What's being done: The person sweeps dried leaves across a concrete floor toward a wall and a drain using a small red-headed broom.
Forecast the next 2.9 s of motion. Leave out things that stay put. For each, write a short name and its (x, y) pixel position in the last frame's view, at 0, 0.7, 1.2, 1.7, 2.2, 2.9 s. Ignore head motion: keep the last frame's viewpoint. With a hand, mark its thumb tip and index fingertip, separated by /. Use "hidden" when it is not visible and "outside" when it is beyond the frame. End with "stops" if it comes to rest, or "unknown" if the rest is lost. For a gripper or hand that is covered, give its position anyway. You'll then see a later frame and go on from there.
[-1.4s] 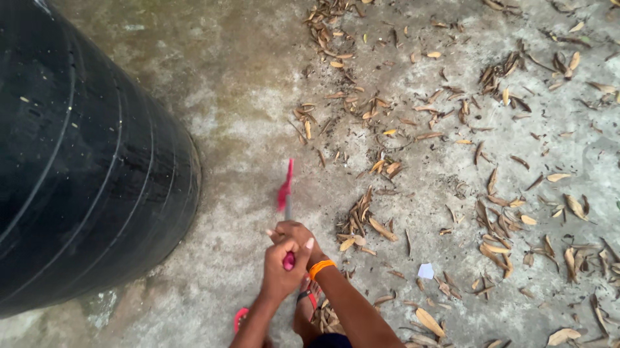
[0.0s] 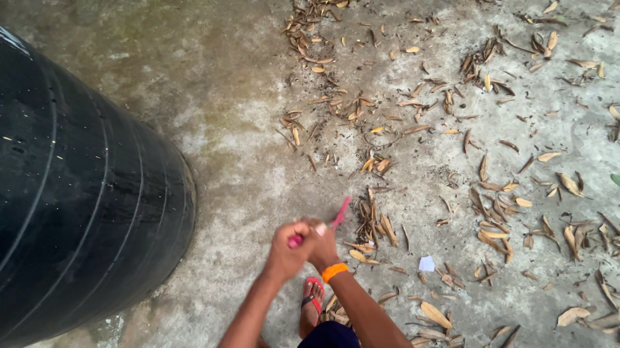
small red-headed broom: (331, 224) (261, 200) (288, 185) (254, 155) (310, 153) (324, 153)
left hand: (315, 234)/(307, 246) (297, 232)/(279, 247) (284, 199)/(272, 216) (267, 170)/(252, 186) (303, 160)/(296, 178) (325, 173)/(321, 185)
right hand: (293, 236)/(300, 234) (263, 233)/(264, 234) (268, 220)/(273, 214) (245, 192)/(251, 187) (288, 189)/(291, 180) (308, 194)/(313, 187)

